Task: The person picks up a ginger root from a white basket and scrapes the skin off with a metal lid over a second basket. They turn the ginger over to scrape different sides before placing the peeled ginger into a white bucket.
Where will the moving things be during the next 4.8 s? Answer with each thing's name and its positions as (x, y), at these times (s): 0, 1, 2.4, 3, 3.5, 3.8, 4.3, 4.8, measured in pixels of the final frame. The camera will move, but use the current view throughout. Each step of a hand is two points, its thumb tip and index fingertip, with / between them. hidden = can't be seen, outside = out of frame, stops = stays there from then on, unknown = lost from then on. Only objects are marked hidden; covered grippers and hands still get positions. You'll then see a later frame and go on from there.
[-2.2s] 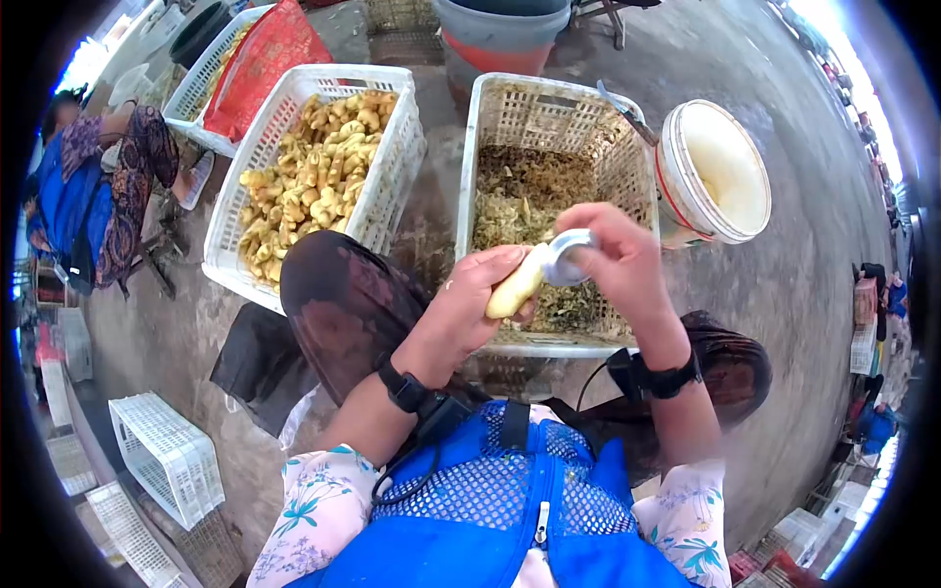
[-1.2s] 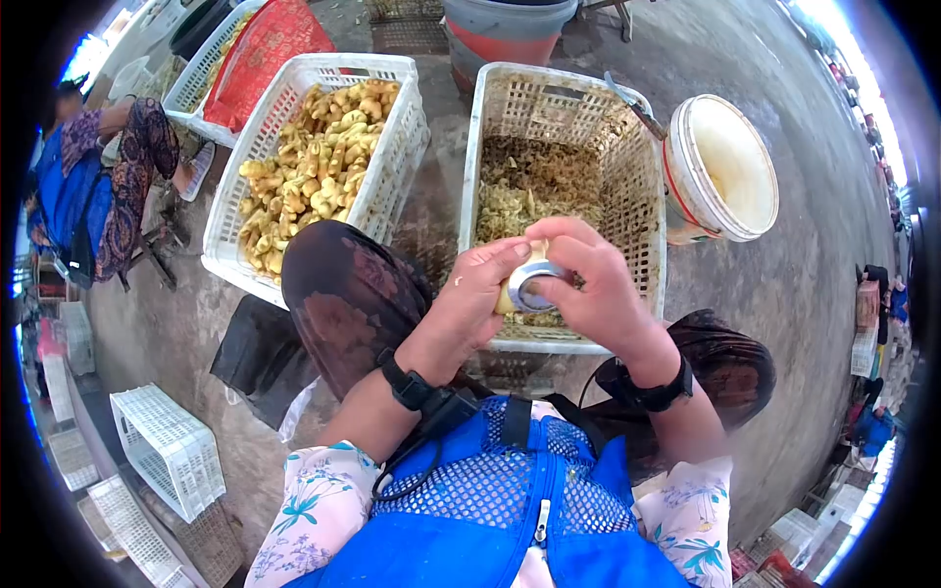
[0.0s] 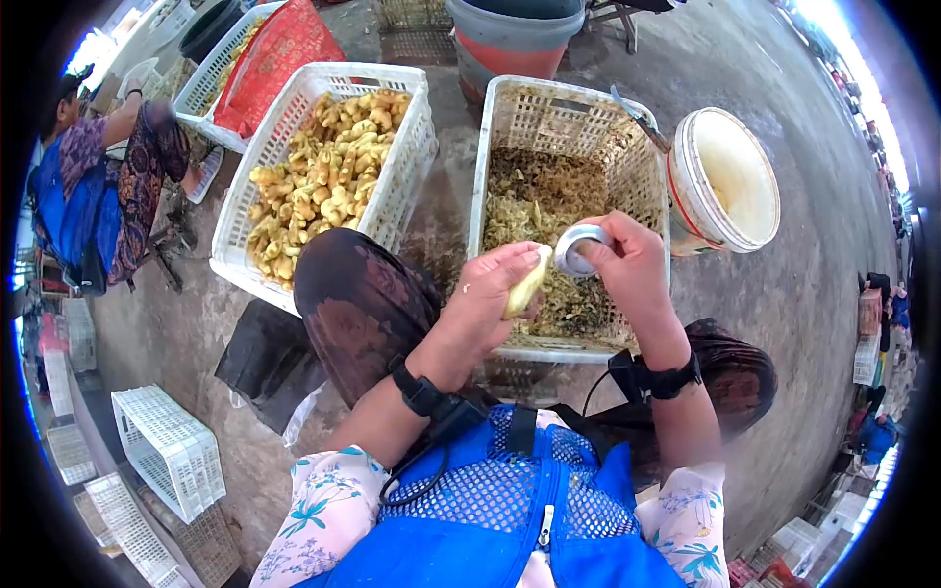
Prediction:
round metal lid: (582, 250) (555, 275) (609, 225) (582, 259) (606, 227) (602, 247) (607, 237) (590, 246)
short tapered ginger root: (526, 282) (519, 295) (533, 299) (530, 306) (532, 300) (537, 310) (521, 294) (536, 284)
left hand: (529, 253)/(546, 254) (531, 252)/(550, 255) (536, 260)/(556, 275) (545, 270)/(564, 288) (532, 260)/(553, 284) (553, 285)/(563, 298) (527, 254)/(545, 290) (534, 263)/(545, 269)
right hand: (575, 253)/(577, 240) (562, 267)/(560, 257) (604, 225)/(608, 219) (582, 251)/(588, 246) (602, 226)/(606, 214) (594, 242)/(601, 240) (606, 232)/(621, 240) (591, 239)/(600, 239)

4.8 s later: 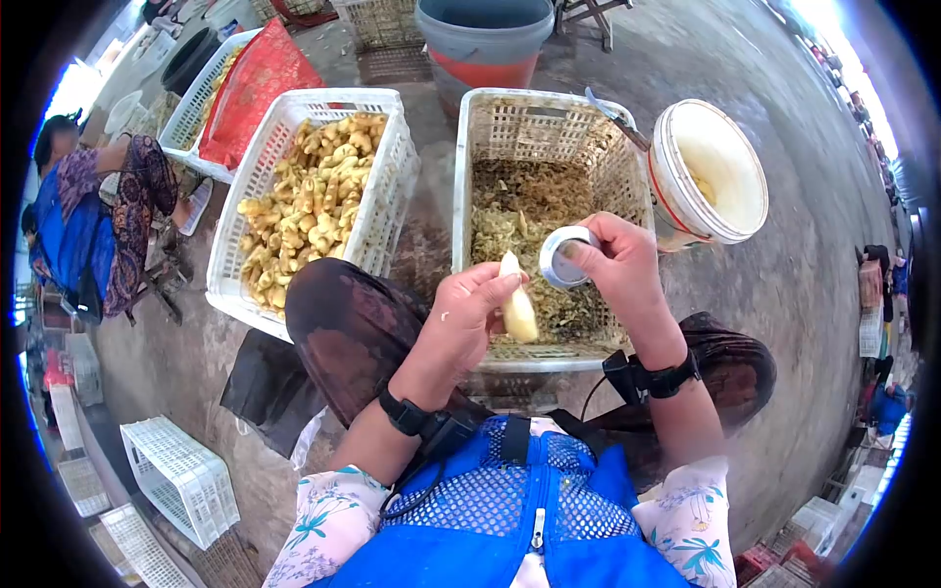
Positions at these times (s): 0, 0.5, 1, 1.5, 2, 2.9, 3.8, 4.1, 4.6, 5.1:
round metal lid: (568, 256) (574, 283) (549, 301) (578, 253) (583, 245) (564, 292) (565, 275) (579, 257) (573, 266) (581, 261)
short tapered ginger root: (516, 298) (528, 292) (517, 306) (527, 308) (521, 309) (520, 314) (519, 294) (529, 282) (522, 298) (523, 302)
left hand: (512, 278)/(525, 282) (530, 308)/(530, 275) (531, 324)/(541, 278) (532, 336)/(545, 293) (527, 337)/(537, 282) (533, 342)/(548, 300) (526, 312)/(544, 271) (515, 317)/(543, 285) (532, 321)/(534, 288) (525, 326)/(542, 295)
right hand: (567, 249)/(577, 248) (570, 276)/(572, 266) (552, 293)/(545, 277) (573, 249)/(573, 238) (576, 246)/(582, 241) (560, 282)/(561, 277) (556, 279)/(561, 262) (570, 252)/(572, 255) (569, 262)/(572, 263) (575, 248)/(573, 251)

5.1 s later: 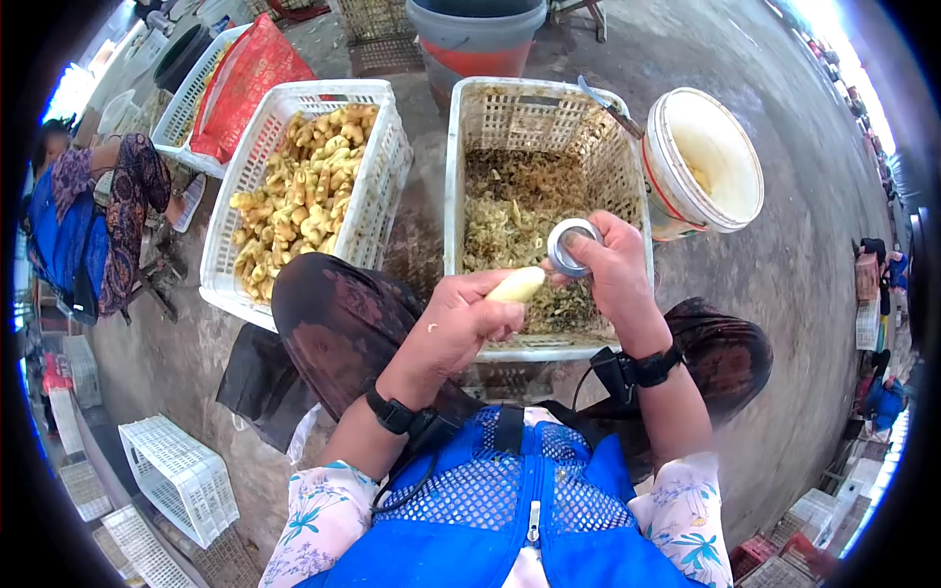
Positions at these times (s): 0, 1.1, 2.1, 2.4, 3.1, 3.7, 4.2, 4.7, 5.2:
round metal lid: (573, 247) (564, 246) (567, 247) (596, 234) (614, 271) (610, 273) (590, 269) (566, 280) (546, 252)
short tapered ginger root: (515, 288) (499, 289) (502, 291) (537, 295) (609, 289) (746, 169) hidden hidden hidden
long curved ginger root: hidden hidden hidden hidden hidden hidden (296, 284) (305, 269) (301, 229)
left hand: (517, 313)/(534, 281) (496, 264)/(528, 267) (495, 264)/(532, 285) (526, 302)/(553, 289) (567, 302)/(606, 276) (730, 150)/(716, 115) (256, 288)/(253, 286) (321, 292)/(316, 287) (278, 218)/(338, 170)
right hand: (567, 233)/(565, 237) (559, 243)/(559, 236) (565, 239)/(564, 242) (598, 223)/(596, 226) (613, 269)/(613, 271) (609, 271)/(607, 277) (590, 257)/(590, 267) (566, 270)/(572, 279) (544, 248)/(534, 218)

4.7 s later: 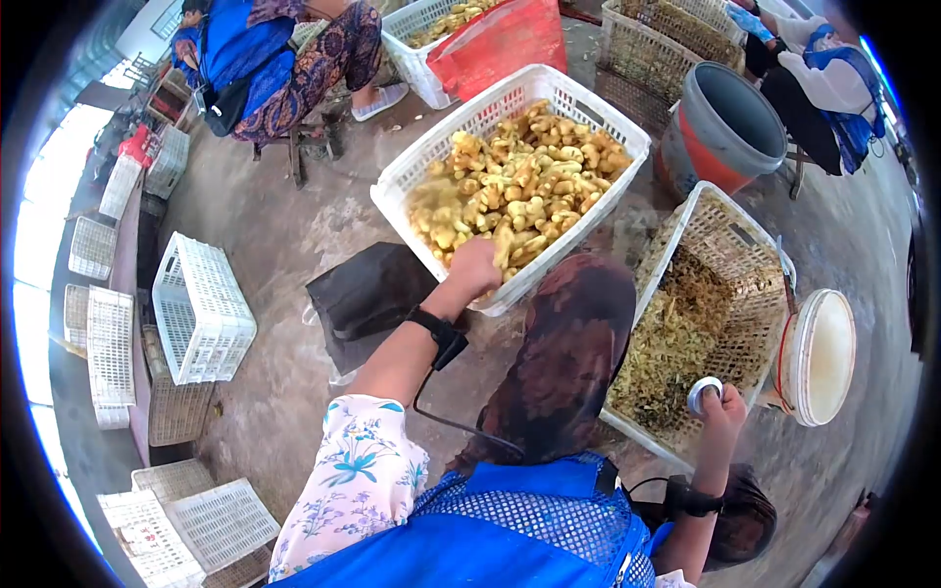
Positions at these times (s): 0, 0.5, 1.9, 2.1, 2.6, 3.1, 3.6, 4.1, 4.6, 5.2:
round metal lid: (704, 395) (744, 380) (726, 351) (753, 350) (751, 353) (747, 353) (754, 359) (741, 358) (743, 354) (740, 370)
long curved ginger root: (501, 245) (696, 286) (704, 356) (717, 361) (709, 356) (706, 355) (705, 347) (701, 357) (705, 357) (722, 366)
left hand: (496, 271)/(492, 264) (673, 256)/(696, 242) (704, 336)/(708, 332) (708, 335)/(710, 339) (700, 334)/(702, 342) (700, 335)/(705, 338) (695, 327)/(706, 336) (696, 336)/(702, 346) (700, 338)/(708, 351) (699, 401)/(722, 364)
right hand: (709, 389)/(708, 397) (745, 377)/(751, 354) (737, 345)/(740, 350) (755, 346)/(754, 357) (750, 351)/(753, 365) (746, 350)/(748, 351) (756, 360)/(756, 365) (738, 356)/(742, 341) (742, 352)/(747, 341) (736, 373)/(742, 363)

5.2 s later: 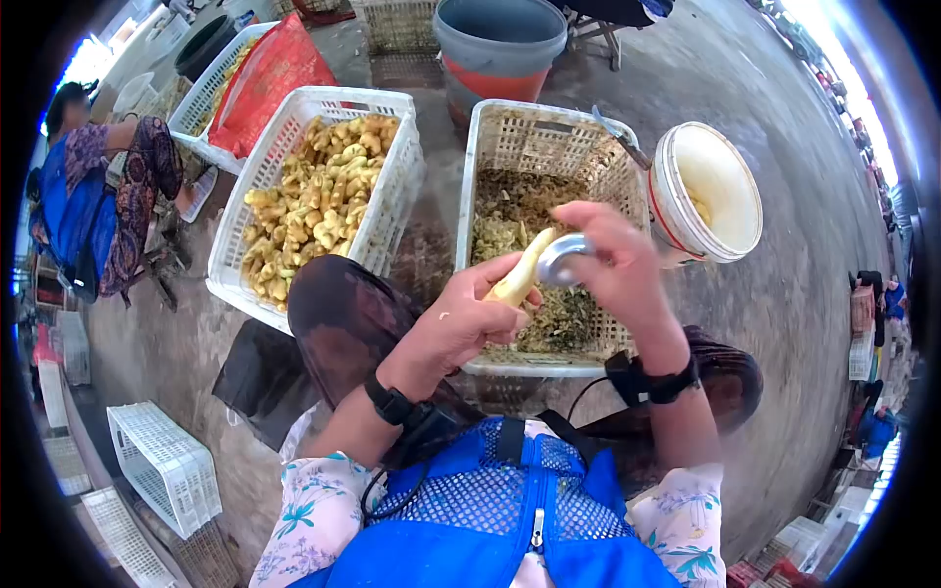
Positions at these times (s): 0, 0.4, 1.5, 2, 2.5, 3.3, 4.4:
round metal lid: (563, 260) (592, 231) (580, 230) (608, 206) (605, 217) (568, 238) (590, 213)
left hand: (523, 319)/(544, 264) (524, 323)/(539, 268) (501, 313)/(517, 263) (498, 313)/(518, 269) (505, 313)/(523, 277) (520, 304)/(525, 254) (514, 285)/(521, 250)
right hand: (561, 265)/(559, 252) (594, 227)/(596, 219) (581, 230)/(591, 231) (605, 204)/(610, 201) (603, 215)/(615, 221) (561, 238)/(563, 223) (588, 208)/(589, 211)

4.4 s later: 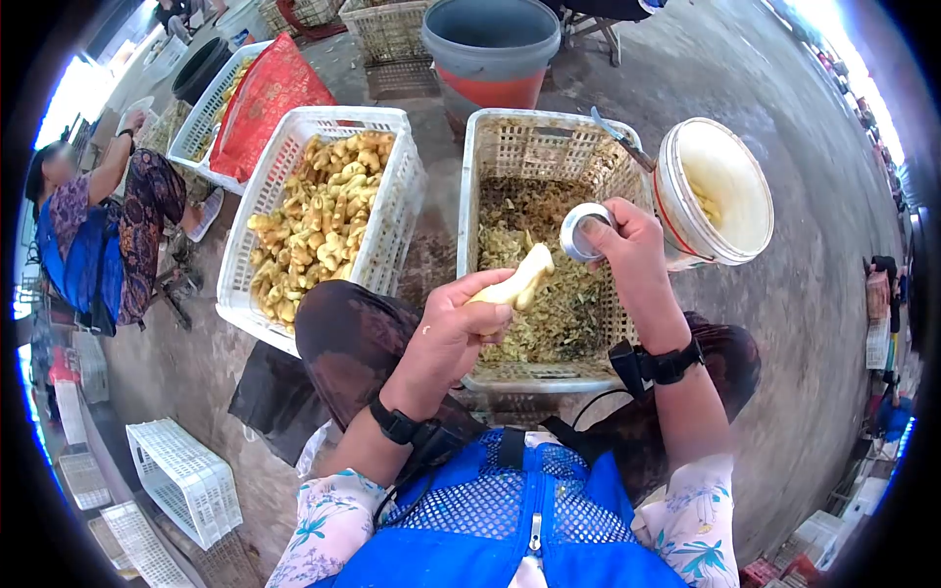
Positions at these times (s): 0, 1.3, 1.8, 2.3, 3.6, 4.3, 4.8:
round metal lid: (587, 232) (546, 279) (591, 234) (595, 232) (588, 248) (588, 243) (595, 238)
long curved ginger root: (515, 284) (515, 295) (502, 301) (513, 292) (519, 301) stops
left hand: (507, 314)/(516, 274) (517, 325)/(530, 309) (503, 312)/(526, 283) (516, 319)/(523, 275) (510, 327)/(517, 292) (514, 324)/(525, 299) (513, 323)/(529, 302)
right hand: (584, 228)/(585, 230) (545, 274)/(540, 255) (593, 231)/(590, 229) (590, 236)/(591, 235) (584, 240)/(584, 244) (591, 239)/(596, 243) (587, 230)/(585, 234)

